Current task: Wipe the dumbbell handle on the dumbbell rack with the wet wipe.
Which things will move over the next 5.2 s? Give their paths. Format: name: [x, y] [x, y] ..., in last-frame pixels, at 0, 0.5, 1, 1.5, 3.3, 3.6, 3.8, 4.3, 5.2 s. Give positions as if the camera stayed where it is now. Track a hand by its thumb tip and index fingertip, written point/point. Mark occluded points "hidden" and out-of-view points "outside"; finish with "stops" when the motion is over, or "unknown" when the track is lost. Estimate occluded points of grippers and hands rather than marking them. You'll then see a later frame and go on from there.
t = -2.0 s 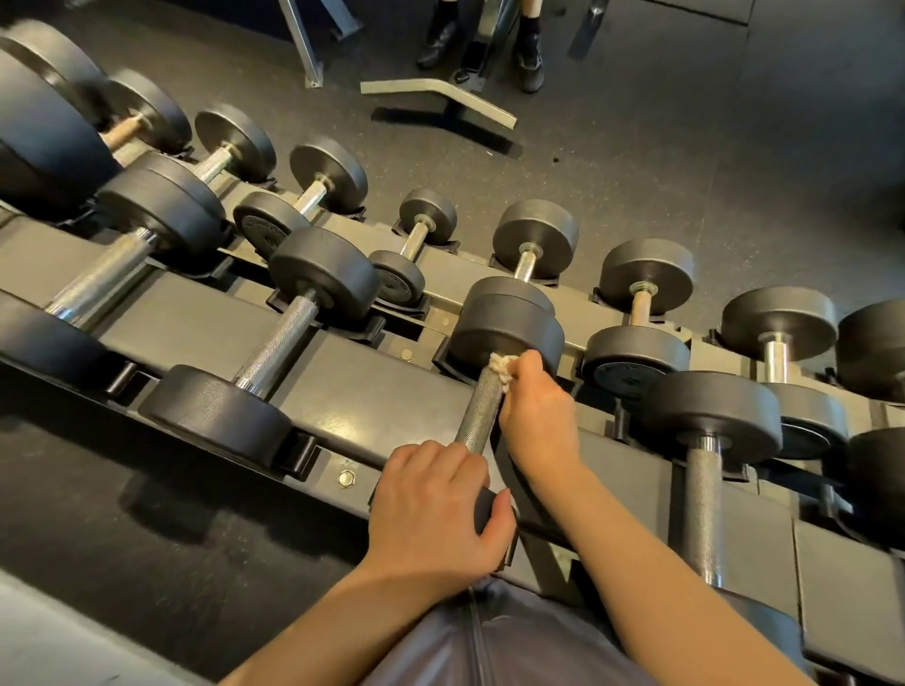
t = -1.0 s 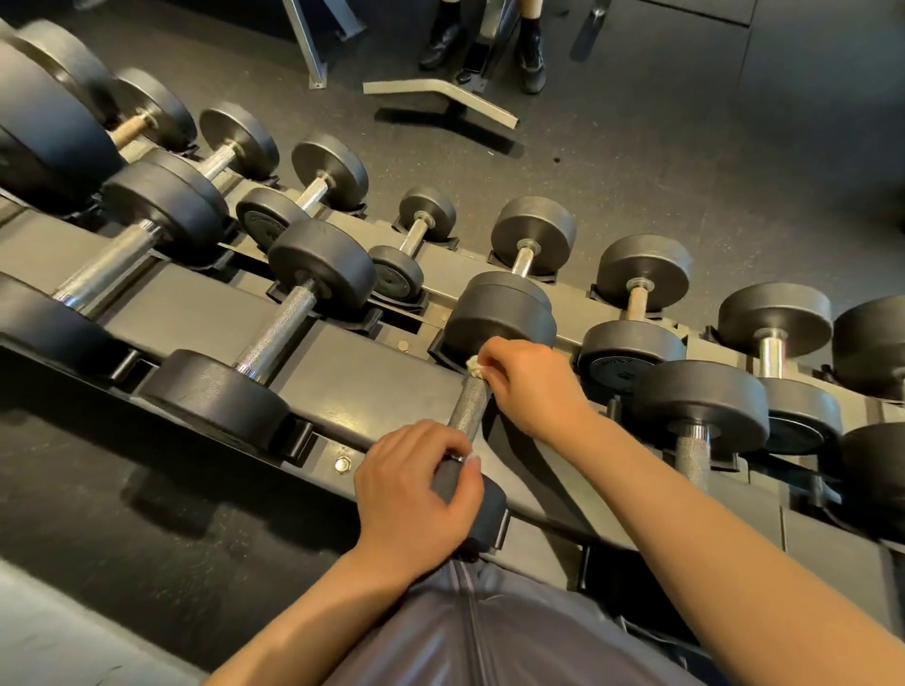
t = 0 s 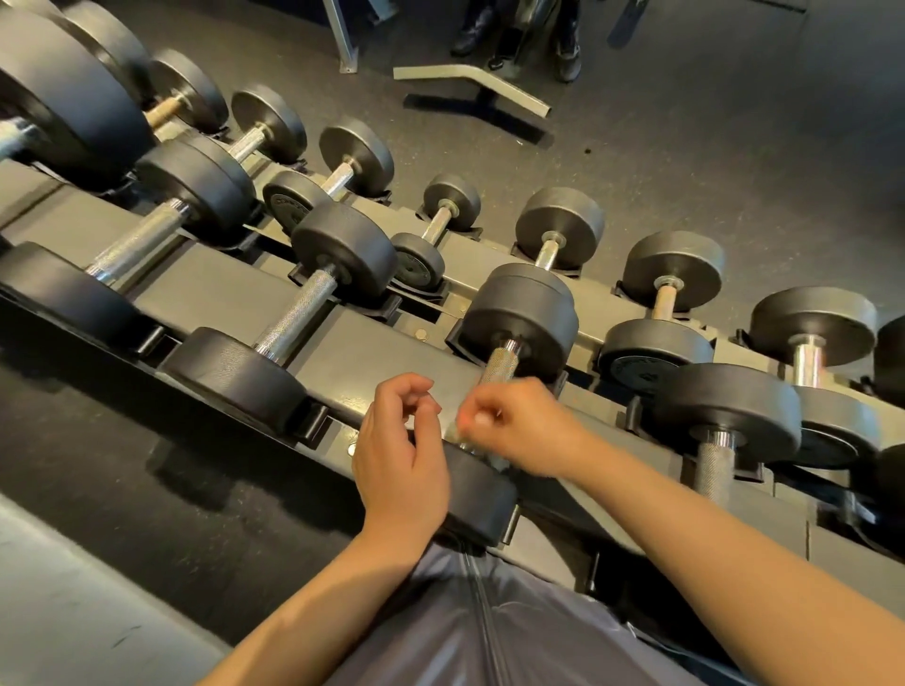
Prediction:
crumpled white wet wipe: [457, 431] [488, 359] [489, 355] [466, 412] [503, 416] [525, 368] [513, 381] [484, 419] [455, 344]
left hand: [425, 400]/[437, 388] [440, 402]/[455, 403] [446, 403]/[457, 400] [441, 406]/[456, 405] [453, 410]/[458, 408] [450, 407]/[456, 407] [450, 407]/[455, 405] [450, 404]/[454, 402] [421, 406]/[415, 396]
right hand: [461, 418]/[459, 424] [496, 356]/[496, 356] [511, 384]/[504, 362] [474, 405]/[481, 405] [507, 423]/[500, 404] [523, 375]/[524, 365] [519, 388]/[513, 380] [497, 408]/[494, 424] [481, 375]/[474, 364]

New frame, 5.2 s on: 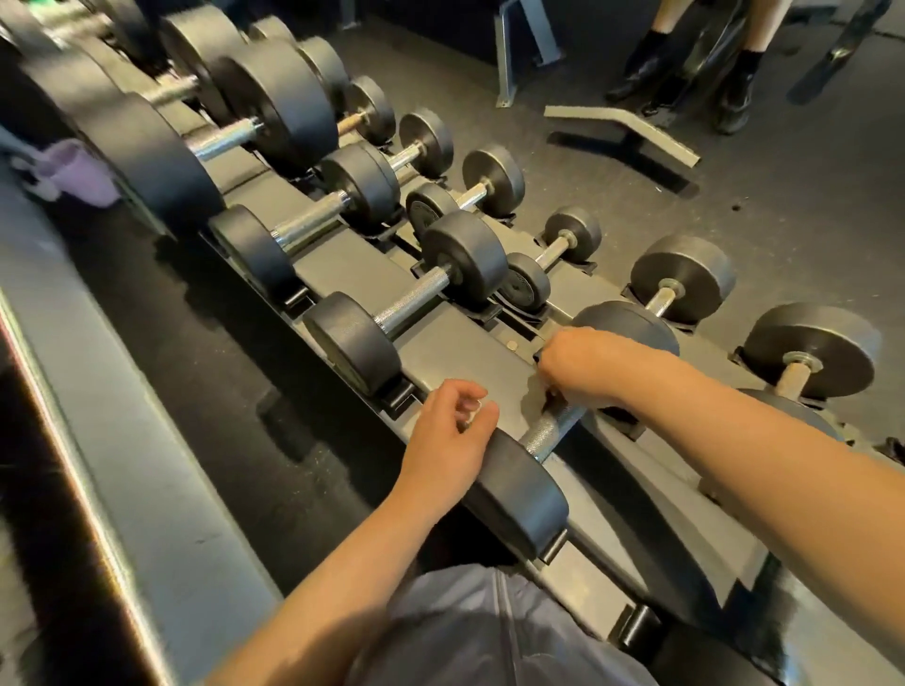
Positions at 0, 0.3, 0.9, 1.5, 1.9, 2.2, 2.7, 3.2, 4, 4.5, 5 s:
crumpled white wet wipe: [539, 356] [536, 366] [529, 386] [522, 408] [546, 369] [563, 343] hidden hidden hidden [376, 304] [390, 331]
left hand: [494, 400]/[491, 391] [481, 394]/[481, 379] [473, 399]/[485, 388] [475, 403]/[489, 393] [480, 401]/[492, 393] [481, 402]/[496, 393] [476, 403]/[492, 389] [485, 402]/[493, 387] [361, 300]/[359, 308] [348, 281]/[345, 284] [355, 279]/[349, 280]
right hand: [557, 391]/[553, 381] [535, 408]/[534, 396] [543, 397]/[530, 388] [528, 417]/[537, 408] [496, 429]/[496, 425] [579, 388]/[569, 353] [510, 420]/[519, 431] [522, 409]/[528, 403] [364, 299]/[376, 311] [370, 312]/[366, 293] [386, 338]/[376, 328]

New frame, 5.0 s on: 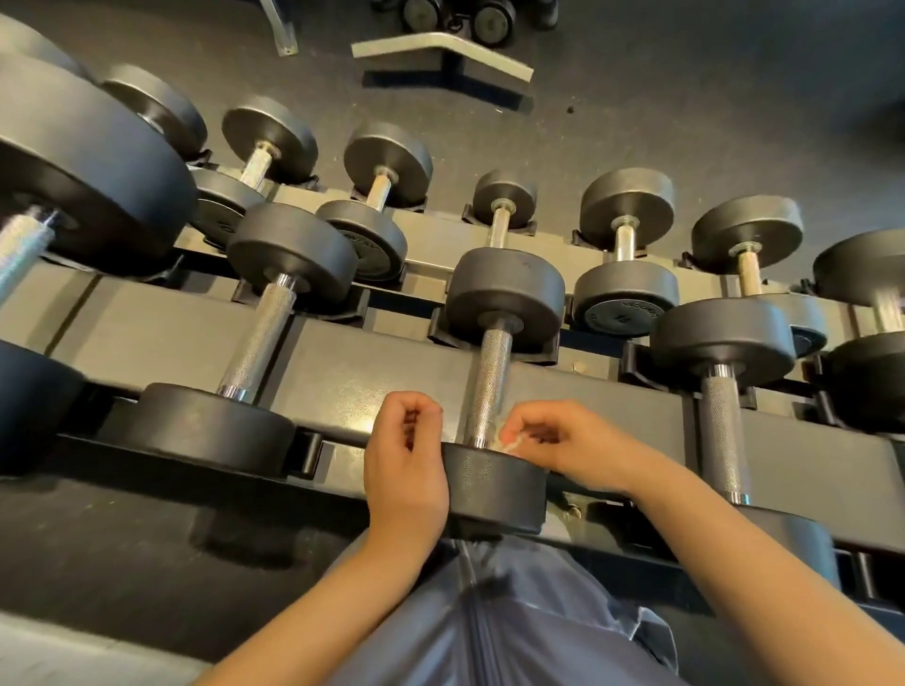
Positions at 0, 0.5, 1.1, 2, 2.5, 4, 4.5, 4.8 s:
crumpled white wet wipe: [509, 444] [449, 432] [478, 341] [485, 318] [521, 338] [522, 333] [513, 351] [497, 404]
left hand: [432, 406]/[440, 416] [422, 406]/[428, 402] [426, 407]/[436, 403] [437, 411]/[438, 406] stops
right hand: [504, 452]/[496, 453] [447, 408]/[447, 413] [481, 322]/[487, 335] [501, 337]/[501, 316] [521, 339]/[526, 349] [492, 352]/[499, 356] [516, 338]/[513, 341] [494, 407]/[502, 416]

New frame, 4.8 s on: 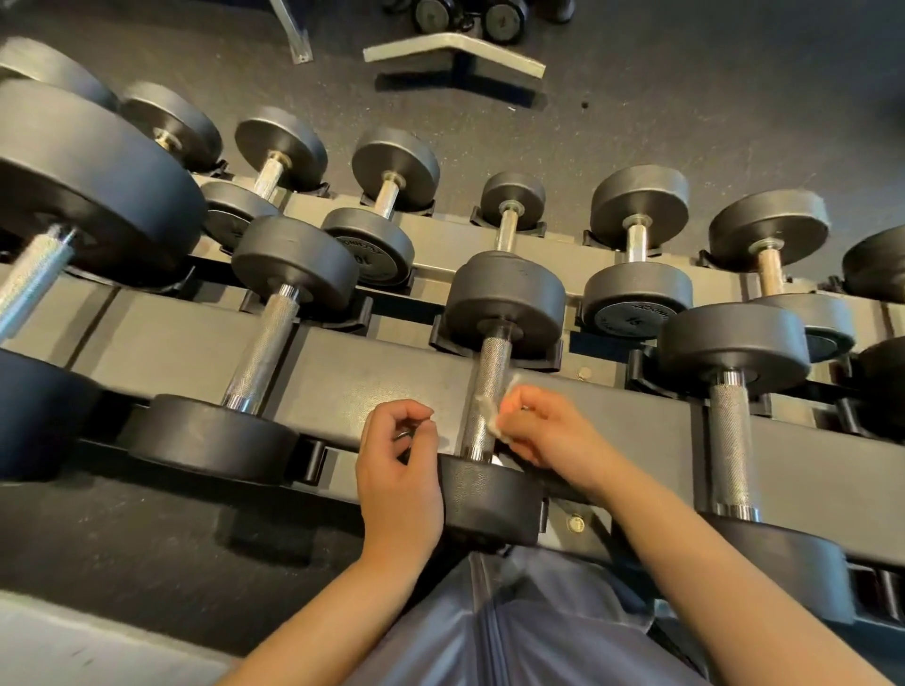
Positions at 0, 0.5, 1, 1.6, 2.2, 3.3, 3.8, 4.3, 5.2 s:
crumpled white wet wipe: [492, 412] [481, 391] [489, 324] [483, 333] [473, 339] [506, 372] [518, 346] [499, 434] [458, 424]
left hand: [428, 424]/[434, 416] [423, 417]/[427, 410] [415, 419]/[421, 408] [417, 421]/[423, 412] [416, 420]/[423, 415] [412, 422]/[421, 414] [416, 418]/[421, 412] [417, 421]/[423, 415] [403, 418]/[406, 408]
right hand: [490, 414]/[497, 424] [488, 357]/[494, 363] [505, 331]/[502, 328] [505, 340]/[488, 320] [516, 361]/[489, 327] [513, 375]/[510, 370] [512, 348]/[502, 351] [491, 450]/[495, 450] [453, 410]/[438, 410]

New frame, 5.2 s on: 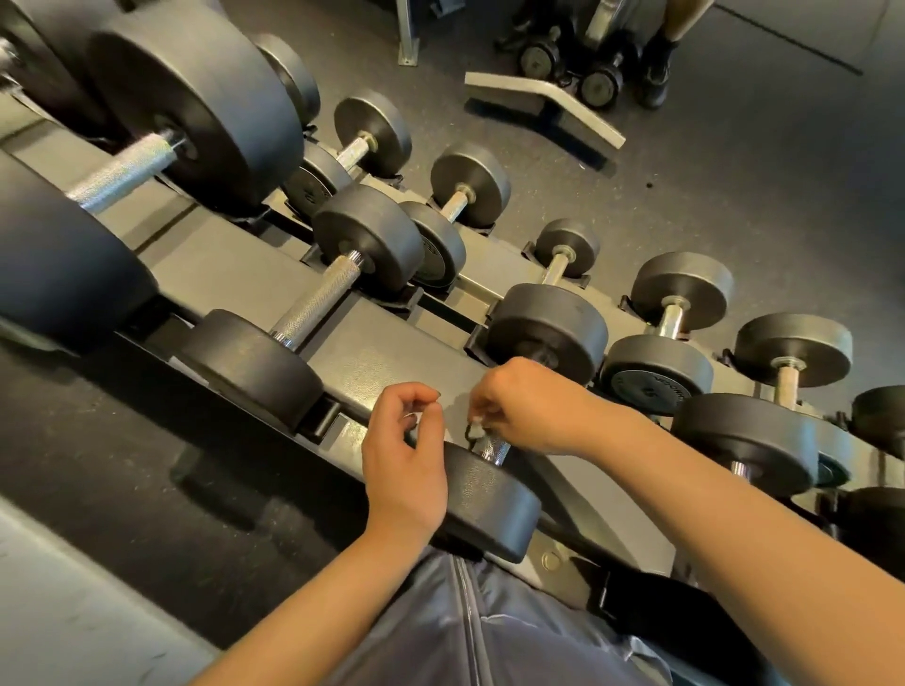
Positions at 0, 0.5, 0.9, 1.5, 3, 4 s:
crumpled white wet wipe: [477, 429] [400, 309] [330, 265] [372, 275] [349, 280] hidden
left hand: [434, 404]/[442, 396] [368, 398]/[373, 395] [298, 315]/[303, 308] [301, 304]/[279, 318] [252, 291]/[246, 295] [233, 274]/[227, 278]
right hand: [477, 414]/[461, 411] [405, 295]/[396, 308] [341, 281]/[329, 260] [376, 281]/[371, 275] [343, 291]/[342, 288] [257, 331]/[250, 332]

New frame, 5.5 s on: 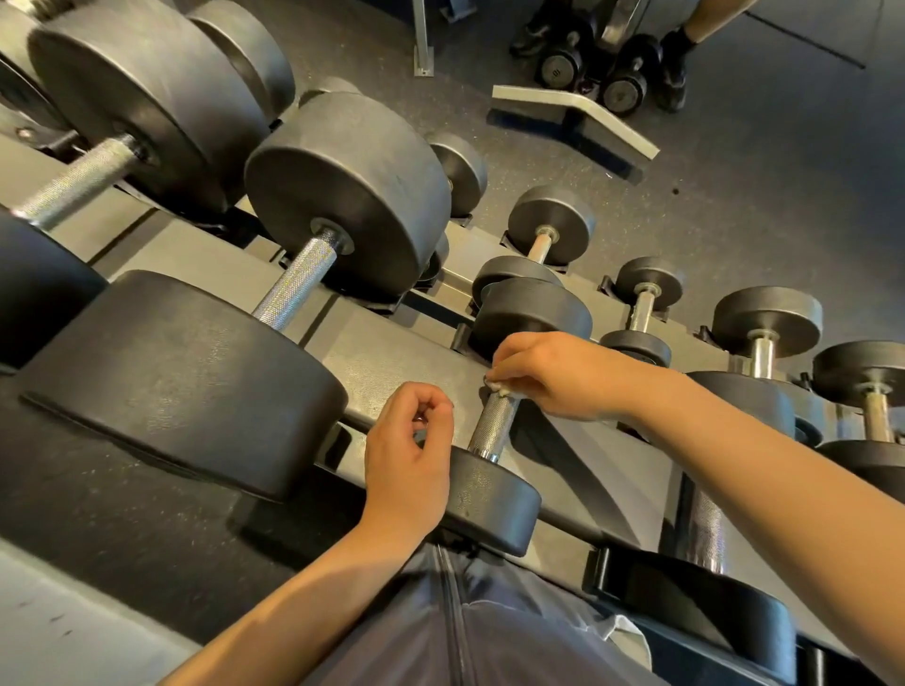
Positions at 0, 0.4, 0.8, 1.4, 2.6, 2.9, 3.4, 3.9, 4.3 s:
crumpled white wet wipe: [496, 386] [493, 402] [490, 419] [484, 447] [503, 459] [505, 456] [522, 382] [533, 373] [533, 373]
left hand: [443, 404]/[451, 411] [432, 400]/[433, 399] [436, 404]/[441, 399] [441, 406]/[449, 407] [454, 412]/[460, 412] [447, 407]/[458, 409] [447, 407]/[457, 412] [446, 410]/[457, 418] [449, 412]/[460, 420]
right hand: [507, 392]/[481, 379] [469, 398]/[468, 396] [510, 376]/[500, 362] [495, 462]/[482, 457] [498, 462]/[494, 461] [507, 448]/[499, 433] [524, 377]/[522, 378] [530, 378]/[526, 369] [526, 380]/[528, 362]

